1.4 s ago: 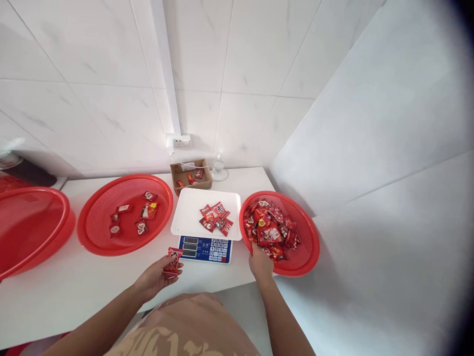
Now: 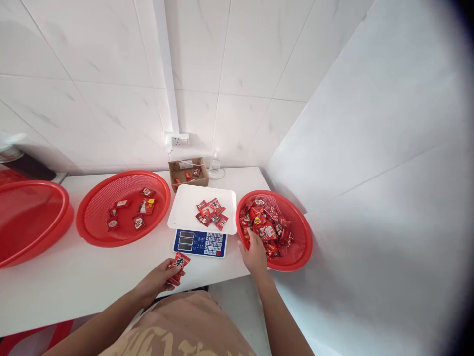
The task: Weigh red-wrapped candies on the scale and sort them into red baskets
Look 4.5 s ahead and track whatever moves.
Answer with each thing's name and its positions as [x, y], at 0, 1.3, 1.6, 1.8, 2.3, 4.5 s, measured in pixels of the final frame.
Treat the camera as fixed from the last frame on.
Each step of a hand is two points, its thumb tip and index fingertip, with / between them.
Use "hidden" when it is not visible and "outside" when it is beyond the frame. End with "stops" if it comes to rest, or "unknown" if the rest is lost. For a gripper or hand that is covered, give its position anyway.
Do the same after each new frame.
red mesh basket: [124, 208] hidden hidden [20, 225] stops
red mesh basket: [22, 222] [22, 222] [22, 222] [22, 222] [55, 191] [118, 216]
right hand: [240, 242]/[245, 229] [255, 249]/[265, 239] [253, 248]/[261, 242] [251, 247]/[259, 243] [250, 248]/[256, 244] unknown

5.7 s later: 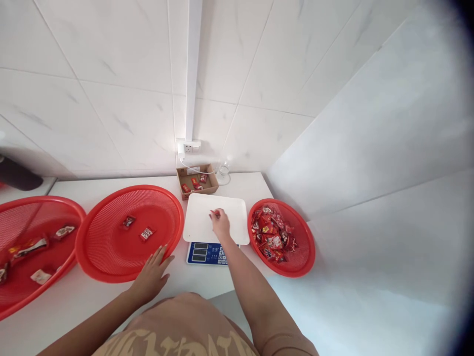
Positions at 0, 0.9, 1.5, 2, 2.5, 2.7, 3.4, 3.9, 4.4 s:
bunch of red candies: [216, 215] [131, 235] stops
large red and white candy packet: hidden hidden hidden hidden hidden [284, 240] [225, 229] [237, 235] [198, 265]
left hand: [163, 271]/[173, 257] [168, 265]/[174, 254] [170, 266]/[174, 254] [170, 266]/[175, 255] [172, 266]/[175, 253] [172, 266]/[175, 253] [170, 270]/[177, 256] [176, 266]/[181, 252] [200, 254]/[198, 256]
right hand: [210, 211]/[210, 211] [267, 238]/[271, 237] [259, 233]/[261, 234] [252, 234]/[265, 232] unknown

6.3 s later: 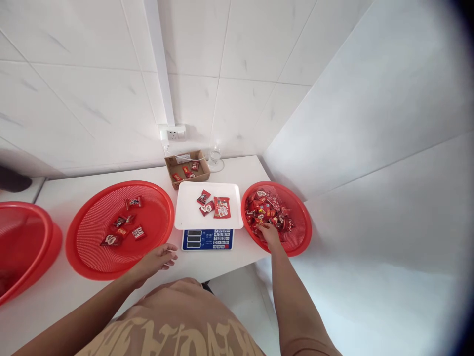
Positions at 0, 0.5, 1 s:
red wrapped candy: [258, 228] [243, 215] [208, 222]
right hand: [257, 225]/[258, 224] [247, 216]/[246, 207] [242, 221]/[243, 212]

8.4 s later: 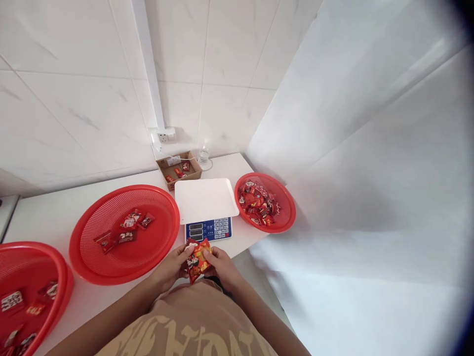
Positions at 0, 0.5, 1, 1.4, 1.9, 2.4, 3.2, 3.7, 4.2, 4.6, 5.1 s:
red and yellow candy packet: [200, 260] [205, 242] [206, 236] [208, 236] [209, 197] stops
dark red candy with white logo: [190, 247] [188, 235] [189, 228] [190, 229] [188, 235] [200, 241] [203, 211] stops
red candy with white label: hidden hidden hidden hidden hidden hidden hidden hidden hidden [258, 208] [207, 253]
left hand: [196, 246]/[199, 248] [196, 238]/[196, 230] [202, 226]/[199, 222] [201, 230]/[197, 223] [192, 235]/[193, 236] [199, 235]/[198, 239] [199, 231]/[196, 230] [203, 228]/[200, 231] [209, 223]/[206, 226] [211, 226]/[210, 228] [209, 236]/[213, 237]
right hand: [203, 249]/[202, 255] [213, 234]/[213, 241] [215, 228]/[219, 234] [216, 229]/[217, 234] [213, 215]/[212, 216] [204, 236]/[207, 239] [226, 207]/[228, 201] unknown

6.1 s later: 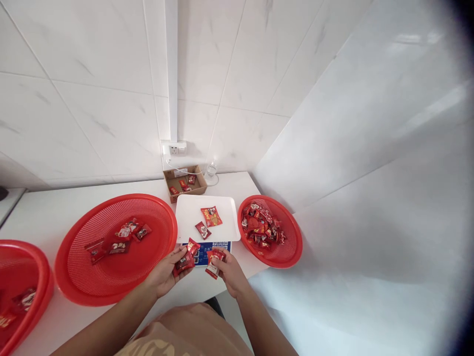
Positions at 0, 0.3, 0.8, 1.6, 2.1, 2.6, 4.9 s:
small red-orange candy: [217, 255] [219, 244] [220, 234] stops
red candy with white label: [213, 269] [218, 256] [219, 248] [211, 227] stops
red candy with gold lettering: [193, 247] [194, 251] [188, 256] [196, 272] [227, 231] [224, 223] [224, 223]
dark red wrapped candy: [184, 263] [183, 267] [177, 273] [184, 287] [185, 286] [192, 286] [198, 218]
left hand: [187, 249]/[186, 248] [187, 253]/[187, 253] [182, 257]/[182, 259] [192, 267]/[193, 268] [187, 280]/[187, 271] [192, 278]/[187, 276] [186, 278]/[185, 277]
right hand: [211, 258]/[213, 249] [217, 242]/[221, 237] [219, 237]/[224, 234] [200, 268]/[204, 270] [229, 238]/[232, 240] [189, 283]/[191, 283] [222, 325]/[223, 323]

